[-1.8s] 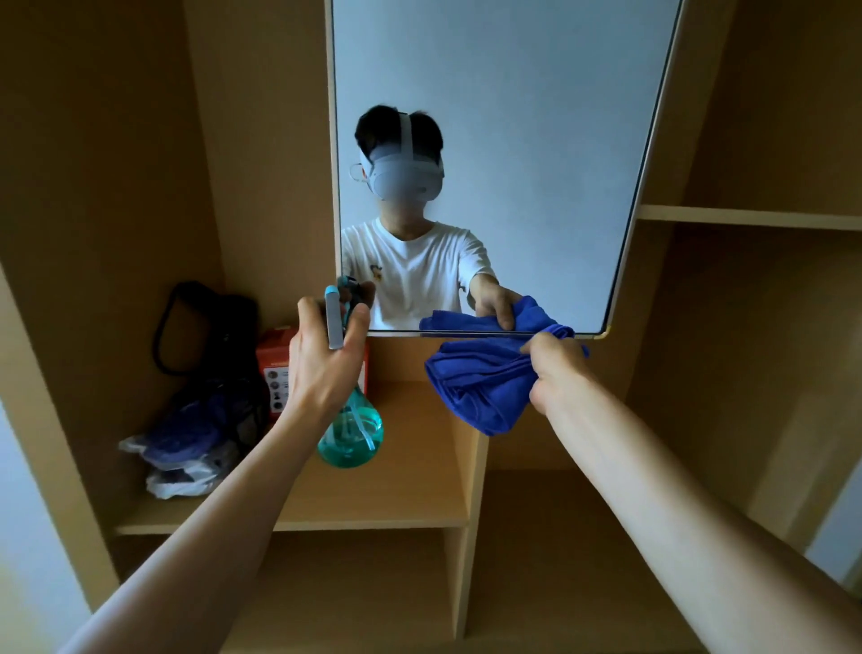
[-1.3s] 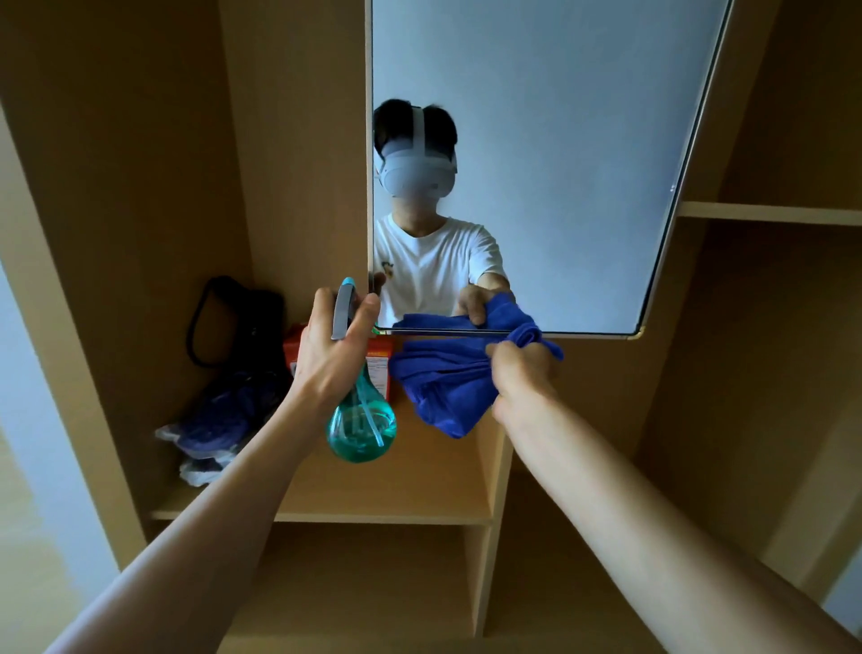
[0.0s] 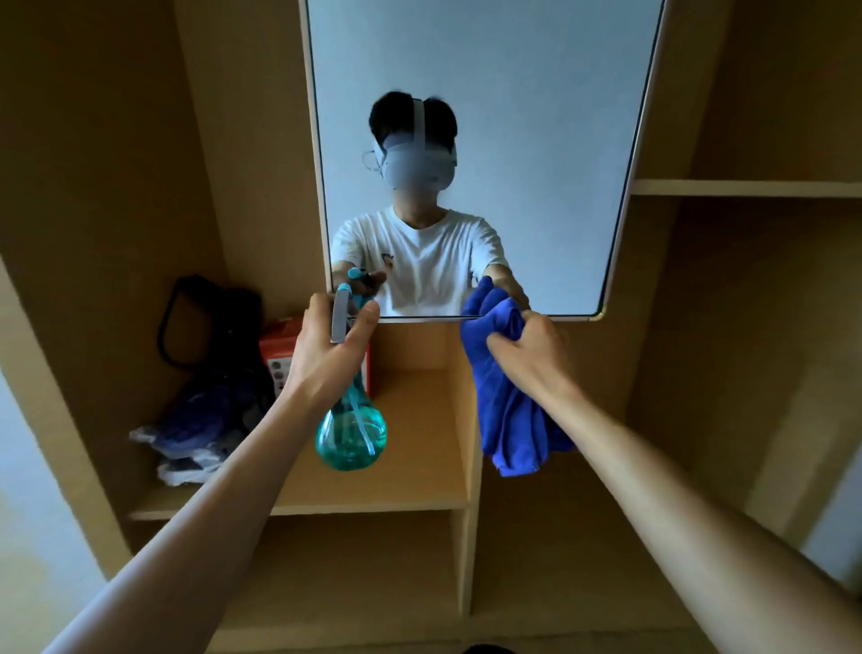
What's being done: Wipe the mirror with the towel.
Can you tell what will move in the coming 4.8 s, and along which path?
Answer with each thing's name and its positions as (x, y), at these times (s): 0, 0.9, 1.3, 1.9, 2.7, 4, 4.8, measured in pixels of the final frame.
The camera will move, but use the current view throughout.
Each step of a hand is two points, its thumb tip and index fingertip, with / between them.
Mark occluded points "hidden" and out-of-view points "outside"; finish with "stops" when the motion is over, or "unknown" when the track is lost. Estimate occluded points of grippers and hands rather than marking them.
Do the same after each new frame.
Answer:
teal spray bottle: (349, 402) (343, 396) (331, 394) (305, 345) outside outside outside
blue towel: (509, 398) (495, 344) (356, 318) (346, 289) outside outside outside
left hand: (375, 297)/(357, 315) (355, 291)/(338, 296) (308, 285)/(321, 293) (261, 206)/(317, 256) outside outside outside
right hand: (496, 339)/(502, 344) (479, 313)/(484, 290) (346, 329)/(329, 275) (327, 267)/(315, 235) outside outside outside

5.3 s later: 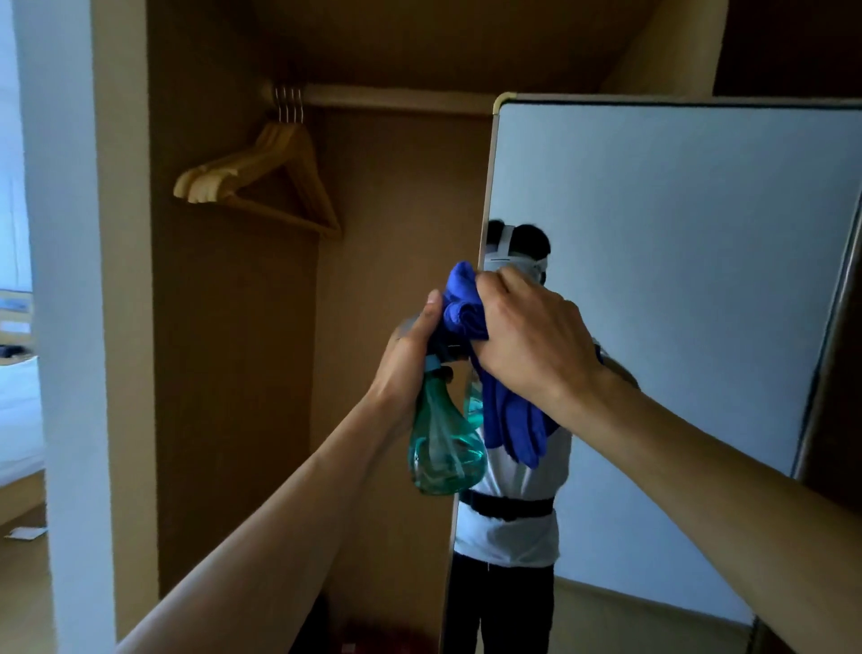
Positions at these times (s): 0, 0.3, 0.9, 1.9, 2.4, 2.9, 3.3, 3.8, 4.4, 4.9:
teal spray bottle: (443, 421) (444, 374) (449, 292) (435, 373) (422, 494) (400, 639) outside outside outside outside
blue towel: (496, 371) (500, 326) (508, 226) (502, 320) (481, 439) (459, 562) (449, 637) outside outside outside
left hand: (438, 292)/(469, 326) (445, 248)/(469, 286) (451, 167)/(468, 210) (433, 247)/(466, 282) (436, 373)/(449, 404) (426, 516)/(436, 531) (421, 584)/(440, 596) outside outside outside
right hand: (483, 329)/(488, 299) (481, 276)/(490, 246) (483, 169)/(495, 132) (483, 274)/(482, 248) (485, 410)/(475, 375) (469, 552)/(454, 504) (452, 619)/(447, 575) outside outside outside

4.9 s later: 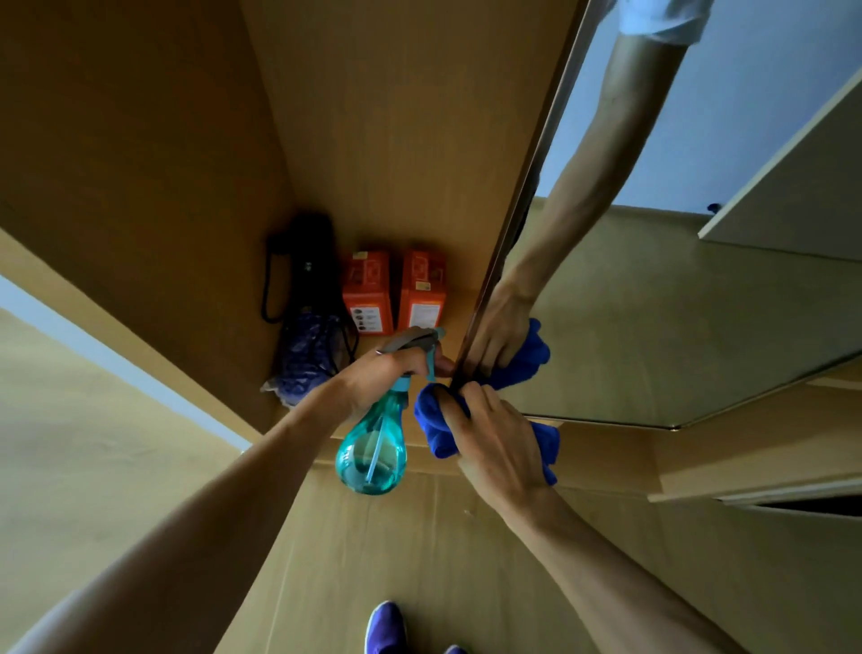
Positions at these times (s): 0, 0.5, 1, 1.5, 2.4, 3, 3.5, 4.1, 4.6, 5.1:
teal spray bottle: (379, 432) (384, 357) (394, 79) hidden hidden hidden hidden hidden hidden hidden
blue towel: (451, 425) (480, 355) (603, 106) hidden hidden hidden hidden hidden hidden hidden
left hand: (430, 370)/(444, 361) (437, 263)/(465, 267) outside unknown
right hand: (467, 441)/(449, 398) (506, 357)/(490, 299) (628, 134)/outside unknown

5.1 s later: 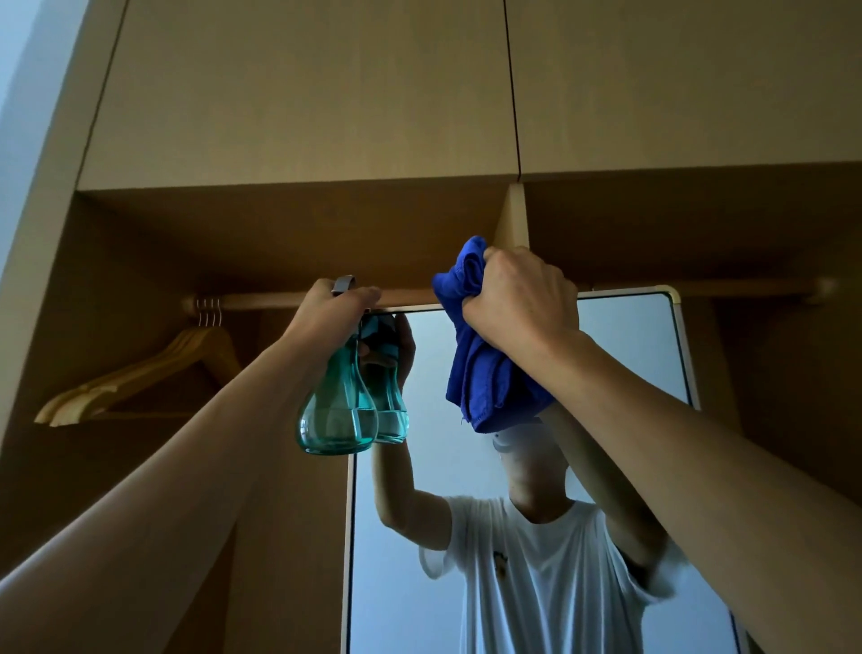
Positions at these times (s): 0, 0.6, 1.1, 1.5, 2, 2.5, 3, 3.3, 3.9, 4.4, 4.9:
teal spray bottle: (338, 387) (372, 380) (343, 380) (333, 380) (356, 386) (356, 391) (349, 394) (407, 389) (533, 401) (563, 413) (655, 497)
blue towel: (488, 351) (567, 349) (487, 348) (403, 347) (559, 345) (662, 350) (616, 352) (650, 355) (673, 351) (694, 378) (715, 411)
left hand: (381, 285)/(358, 288) (413, 272)/(391, 279) (370, 291)/(364, 290) (337, 281)/(333, 281) (381, 287)/(375, 282) (378, 290)/(374, 286) (386, 288)/(375, 288) (445, 277)/(432, 273) (575, 288)/(552, 277) (611, 307)/(583, 288) (678, 380)/(653, 362)
right hand: (472, 289)/(485, 278) (551, 281)/(572, 271) (475, 285)/(490, 278) (383, 290)/(396, 277) (547, 288)/(560, 280) (659, 285)/(678, 280) (600, 289)/(623, 270) (638, 289)/(666, 269) (671, 311)/(677, 257) (688, 345)/(678, 288) (722, 395)/(684, 340)

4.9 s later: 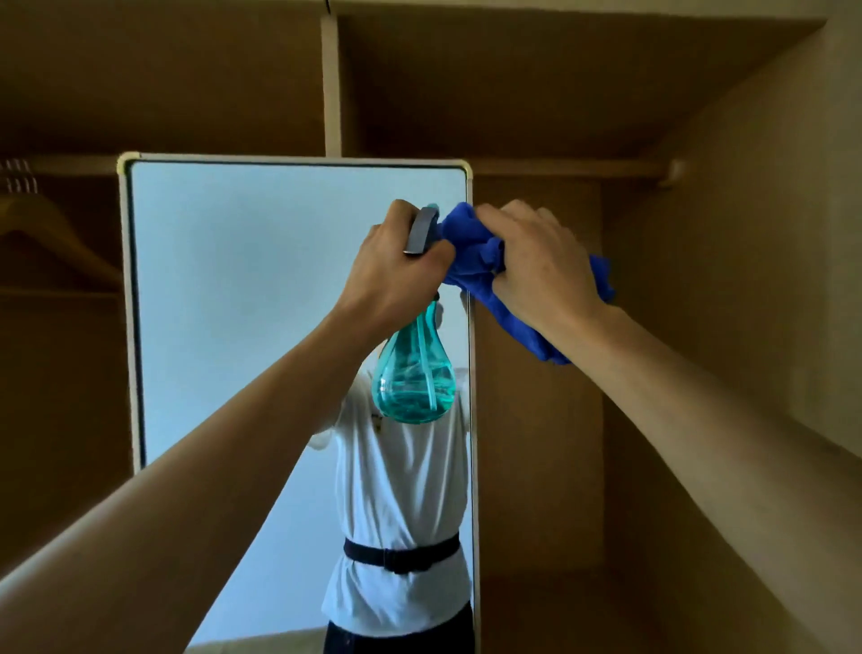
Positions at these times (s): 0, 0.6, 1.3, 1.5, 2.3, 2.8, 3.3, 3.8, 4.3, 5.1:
teal spray bottle: (415, 349) (421, 535) outside outside outside outside outside outside outside (404, 643)
blue towel: (492, 276) (484, 422) outside outside outside outside outside outside outside (464, 526)
left hand: (443, 244)/(430, 228) (450, 435)/(437, 407) outside outside outside outside outside outside outside (432, 507)/(435, 485)
right hand: (499, 262)/(473, 208) (487, 441)/(468, 390) outside/(484, 641) outside outside outside outside outside outside (461, 471)/(491, 467)

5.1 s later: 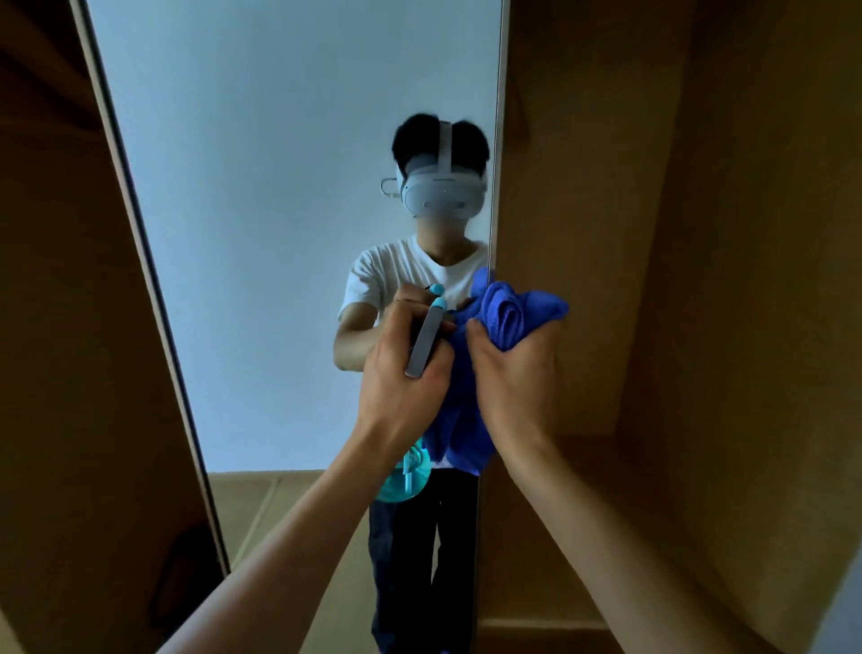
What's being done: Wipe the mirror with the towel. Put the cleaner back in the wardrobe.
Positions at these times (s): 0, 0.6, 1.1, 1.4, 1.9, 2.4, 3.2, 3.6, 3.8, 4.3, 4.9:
teal spray bottle: (407, 458) (410, 294) (450, 164) (446, 154) (451, 177) (472, 370) outside outside outside (615, 638) (655, 598)
blue towel: (474, 371) (492, 214) (545, 57) outside outside (556, 309) (594, 635) outside outside (655, 575) (669, 530)
left hand: (440, 347)/(445, 328) (465, 149)/(453, 146) outside outside outside (501, 227)/(492, 218) (542, 555)/(540, 540) (550, 598)/(554, 578) (562, 596)/(565, 578) (629, 533)/(622, 509) (637, 509)/(625, 471)
right hand: (474, 318)/(507, 317) (486, 140)/(519, 138) outside outside (524, 8)/outside (530, 240)/(532, 223) (553, 542)/(570, 518) (565, 592)/(580, 570) (580, 584)/(594, 570) (619, 493)/(628, 494) (630, 475)/(633, 468)

